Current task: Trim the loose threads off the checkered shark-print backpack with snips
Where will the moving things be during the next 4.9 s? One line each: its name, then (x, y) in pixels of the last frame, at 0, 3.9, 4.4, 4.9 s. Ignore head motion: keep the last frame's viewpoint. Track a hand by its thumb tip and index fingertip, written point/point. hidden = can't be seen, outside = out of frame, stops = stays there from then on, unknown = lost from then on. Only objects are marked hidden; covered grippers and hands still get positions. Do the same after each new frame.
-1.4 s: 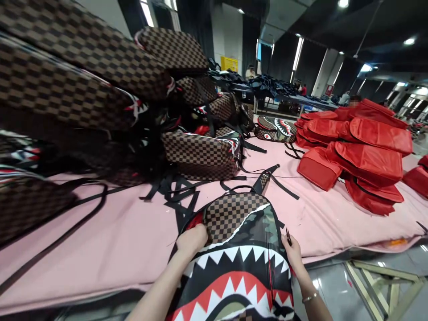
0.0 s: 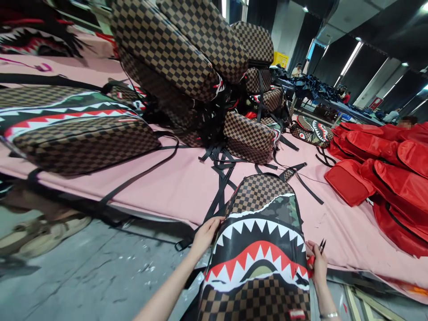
checkered shark-print backpack: (259, 251) (247, 240) (263, 235) (274, 223)
thread snips with red-wrapped handle: (320, 251) (308, 247) (300, 249) (284, 253)
right hand: (316, 242)/(310, 241) (306, 243)/(299, 236) (308, 263)/(302, 268) (285, 289)/(266, 269)

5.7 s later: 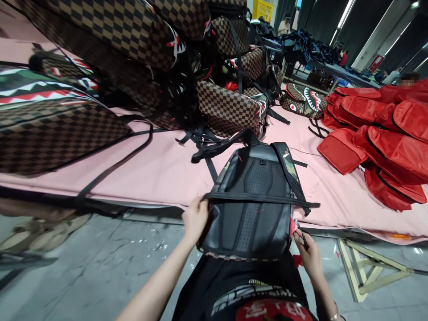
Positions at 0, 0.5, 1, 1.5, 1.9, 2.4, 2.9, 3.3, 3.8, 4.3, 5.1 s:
checkered shark-print backpack: (253, 203) (260, 209) (259, 210) (258, 209) (258, 210) (258, 213) (257, 210) (254, 212) (256, 214) (250, 193) (249, 212)
thread snips with red-wrapped handle: (303, 241) (319, 230) (316, 219) (259, 203) (250, 197) (242, 196) (247, 194) (255, 193) (250, 198) (255, 204) (238, 194)
right hand: (296, 237)/(294, 231) (307, 223)/(308, 224) (310, 212)/(313, 213) (259, 206)/(259, 201) (249, 199)/(252, 196) (244, 196)/(243, 196) (249, 196)/(249, 194) (247, 192)/(248, 191) (244, 195)/(246, 200) (241, 207)/(251, 211) (227, 193)/(235, 202)

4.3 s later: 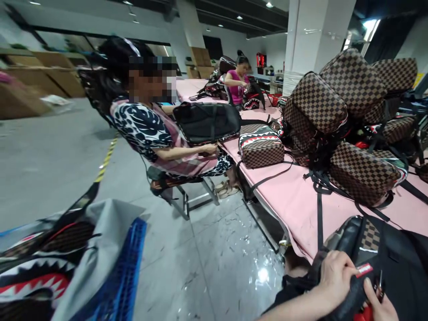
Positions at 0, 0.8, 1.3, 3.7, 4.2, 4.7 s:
checkered shark-print backpack: (378, 272) (382, 304) (385, 305) outside (397, 320) (385, 297)
thread snips with red-wrapped handle: (379, 292) (367, 265) (386, 280) outside outside outside
left hand: (354, 270)/(354, 272) (328, 266)/(324, 243) (342, 264)/(347, 263) (362, 271)/(362, 283) unknown
right hand: (362, 281)/(365, 295) (357, 254)/(358, 269) (375, 266)/(365, 266) outside outside outside

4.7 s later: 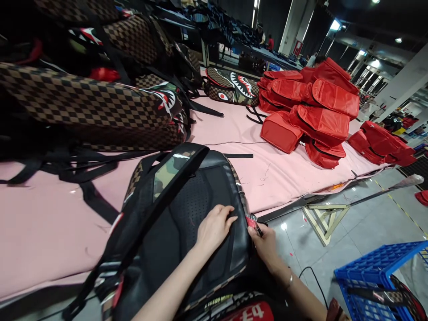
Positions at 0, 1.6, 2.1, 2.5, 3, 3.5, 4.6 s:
checkered shark-print backpack: (182, 227) (183, 233) (184, 230) (187, 234) (183, 239) (183, 229) (185, 231)
thread snips with red-wrapped handle: (257, 229) (265, 210) (271, 217) (264, 223) (265, 228) (263, 234) (262, 233)
right hand: (251, 228)/(250, 236) (257, 207)/(257, 213) (261, 219)/(262, 226) (256, 225)/(259, 227) (254, 227)/(254, 235) (265, 238)/(263, 230) (263, 238)/(263, 231)

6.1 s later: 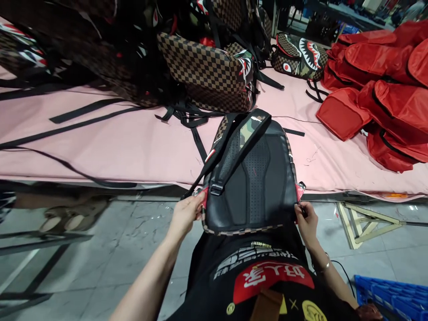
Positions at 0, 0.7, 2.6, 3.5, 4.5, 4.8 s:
checkered shark-print backpack: (251, 174) (283, 163) (241, 177) (249, 174) (246, 172) (244, 173)
thread snips with red-wrapped handle: (303, 210) (295, 219) hidden (296, 210) (299, 204) (299, 204)
left hand: (207, 193)/(199, 208) (268, 189)/(260, 201) (292, 192)/(284, 196) (300, 195)/(292, 190) (298, 192)/(287, 189) (299, 192)/(287, 189)
right hand: (297, 207)/(298, 210) (286, 216)/(287, 213) unknown

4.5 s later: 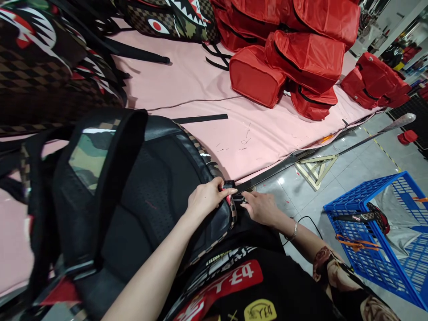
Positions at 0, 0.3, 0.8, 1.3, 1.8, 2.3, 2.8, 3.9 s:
checkered shark-print backpack: (134, 210) (131, 211) (132, 213) (134, 212) (136, 217) (133, 217) (132, 215) (129, 220)
thread snips with red-wrapped handle: (240, 200) (240, 200) (238, 199) (239, 203) (237, 200) (240, 196) (236, 198) (276, 146)
left hand: (234, 187)/(221, 192) (235, 187)/(221, 191) (234, 187)/(221, 192) (235, 188)/(221, 191) (233, 191)/(222, 192) (229, 186)/(220, 192) (194, 203)/(197, 195) outside
right hand: (243, 205)/(244, 197) (242, 205)/(245, 200) (241, 205)/(244, 200) (242, 206)/(244, 203) (241, 203)/(237, 200) (244, 184)/(239, 198) (226, 201)/(229, 199) (267, 136)/(269, 142)

